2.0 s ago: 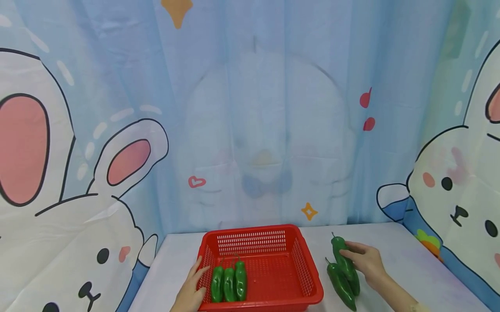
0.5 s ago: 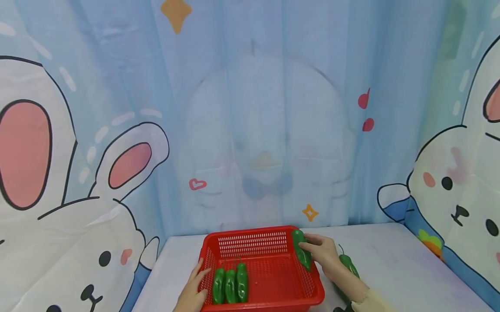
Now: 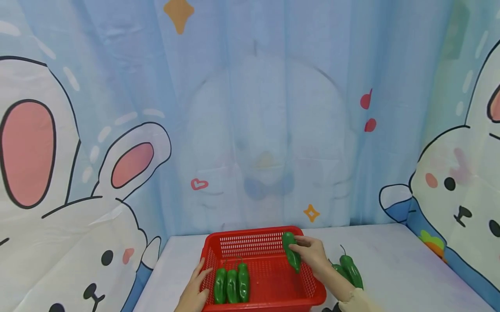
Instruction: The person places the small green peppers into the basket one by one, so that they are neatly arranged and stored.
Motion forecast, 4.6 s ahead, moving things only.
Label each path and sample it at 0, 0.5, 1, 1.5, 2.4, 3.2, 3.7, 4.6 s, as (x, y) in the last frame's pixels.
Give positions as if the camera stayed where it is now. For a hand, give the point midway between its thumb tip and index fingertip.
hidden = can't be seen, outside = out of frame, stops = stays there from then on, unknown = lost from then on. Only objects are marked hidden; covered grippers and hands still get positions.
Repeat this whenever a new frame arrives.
small green pepper: (291, 250) (278, 254) (266, 264) (258, 271) (256, 279) stops
right hand: (304, 239) (291, 242) (280, 251) (272, 259) (270, 266) (272, 269) (272, 271) (268, 252)

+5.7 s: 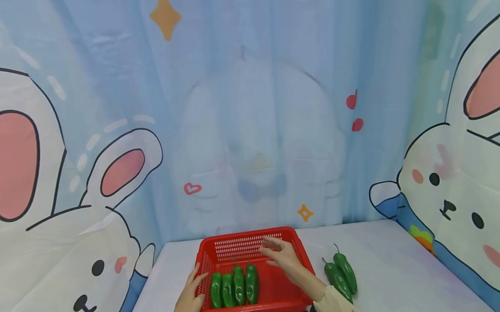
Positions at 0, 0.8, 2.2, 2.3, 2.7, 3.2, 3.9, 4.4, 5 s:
small green pepper: (346, 272) (346, 272) (346, 272) (346, 272) (348, 272) (352, 271) (353, 271) (350, 267) (332, 253)
right hand: (275, 240) (299, 232) (346, 245) (347, 248) (352, 251) (358, 257) (359, 259) (360, 255) (344, 242)

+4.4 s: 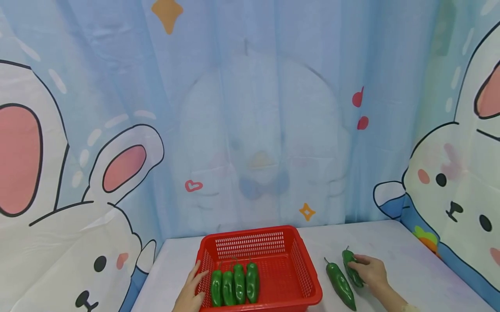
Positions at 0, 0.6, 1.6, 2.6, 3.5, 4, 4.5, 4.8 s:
small green pepper: (352, 268) (334, 254) (312, 246) (285, 252) (273, 262) (269, 269) stops
right hand: (362, 256) (347, 242) (325, 234) (299, 239) (286, 248) (282, 256) stops

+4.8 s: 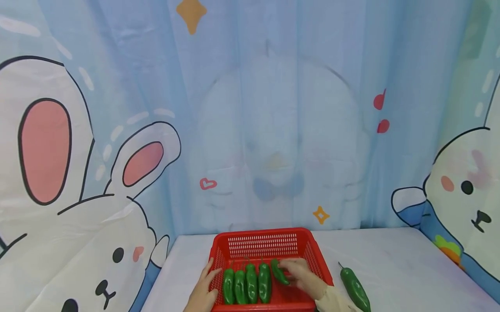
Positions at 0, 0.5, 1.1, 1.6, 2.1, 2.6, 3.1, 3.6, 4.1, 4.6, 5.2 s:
right hand: (291, 260) (294, 264) (293, 265) (292, 263) (293, 257) (295, 252) (299, 247) (309, 246) (322, 244) (336, 242) (351, 249)

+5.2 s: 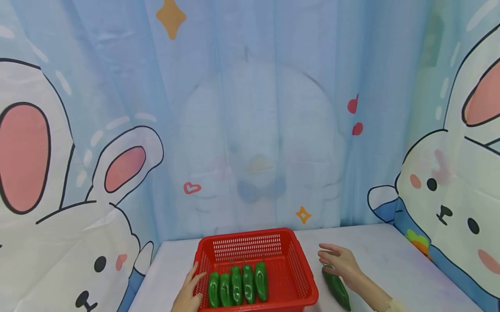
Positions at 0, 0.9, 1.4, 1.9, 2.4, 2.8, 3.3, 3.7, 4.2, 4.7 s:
small green pepper: (337, 288) (337, 288) (337, 288) (335, 285) (335, 285) (333, 279) (328, 272) (322, 263) (313, 258) (307, 255)
right hand: (330, 246) (344, 259) (346, 265) (344, 270) (347, 271) (346, 266) (341, 259) (336, 250) (329, 246) (322, 243)

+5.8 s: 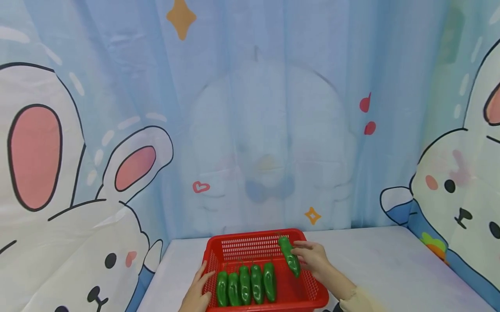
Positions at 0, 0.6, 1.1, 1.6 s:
small green pepper: (290, 256) (283, 264) (280, 272) (278, 278)
right hand: (306, 244) (299, 252) (296, 260) (293, 266)

